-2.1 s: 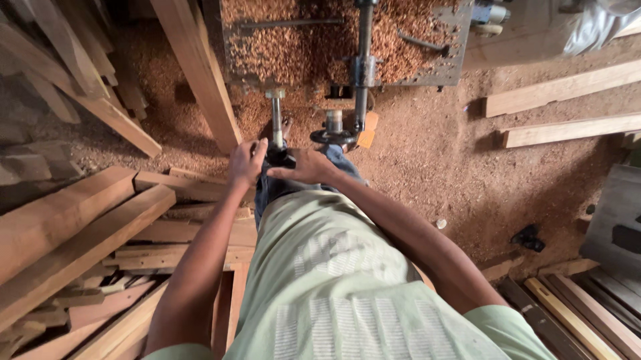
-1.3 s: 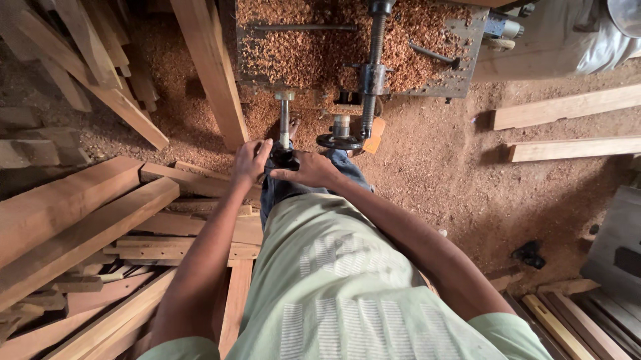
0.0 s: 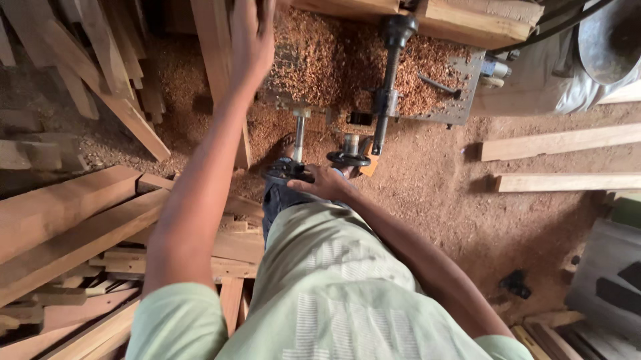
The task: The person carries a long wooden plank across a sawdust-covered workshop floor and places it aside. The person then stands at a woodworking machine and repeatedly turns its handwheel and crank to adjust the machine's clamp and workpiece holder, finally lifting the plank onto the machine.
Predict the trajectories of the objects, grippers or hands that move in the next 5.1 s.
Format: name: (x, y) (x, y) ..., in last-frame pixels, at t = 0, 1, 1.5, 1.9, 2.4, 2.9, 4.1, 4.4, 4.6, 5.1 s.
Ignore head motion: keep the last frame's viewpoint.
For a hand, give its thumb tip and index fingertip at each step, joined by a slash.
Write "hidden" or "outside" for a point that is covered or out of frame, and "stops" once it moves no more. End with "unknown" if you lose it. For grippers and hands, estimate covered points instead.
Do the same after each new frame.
right hand: (281, 185)/(297, 174) (284, 185)/(300, 170) (284, 185)/(299, 172) (284, 184)/(298, 170) (282, 184)/(304, 168) (290, 184)/(302, 177) (273, 186)/(306, 186) stops

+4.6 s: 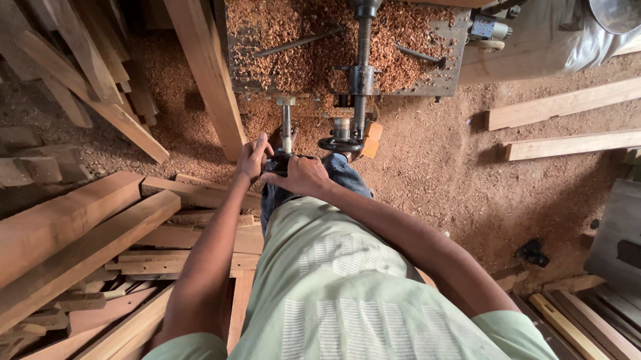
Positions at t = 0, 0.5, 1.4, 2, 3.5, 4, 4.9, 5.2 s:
left hand: (267, 122)/(276, 150) (268, 122)/(277, 151) (272, 127)/(275, 148) (271, 132)/(271, 151) (273, 134)/(266, 154) (273, 133)/(268, 150) (269, 135)/(266, 152) (270, 138)/(265, 154)

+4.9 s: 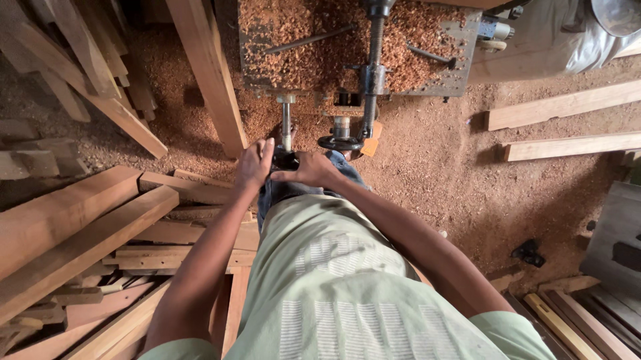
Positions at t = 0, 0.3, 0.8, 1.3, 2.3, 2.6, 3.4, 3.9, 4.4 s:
long thin metal rod: (311, 39) (311, 39) (311, 39) (345, 72) (402, 128) (394, 135) (379, 123) (373, 117) (380, 120)
threaded steel clamp screw: (375, 64) (375, 64) (375, 64) (375, 64) (375, 64) (386, 55) (391, 49) (388, 47) (367, 45)
left hand: (274, 132)/(271, 149) (276, 136)/(270, 152) (279, 132)/(272, 150) (281, 123)/(281, 129) (341, 118)/(332, 105) (354, 109)/(355, 108) (357, 105)/(355, 111) (372, 101)/(366, 104) (280, 47)/(290, 56)
right hand: (269, 181)/(300, 165) (271, 180)/(297, 165) (271, 177)/(292, 157) (289, 84)/(292, 71) (415, 141)/(414, 130) (404, 145)/(403, 134) (381, 129)/(374, 124) (367, 114)/(366, 108) (390, 120)/(387, 119)

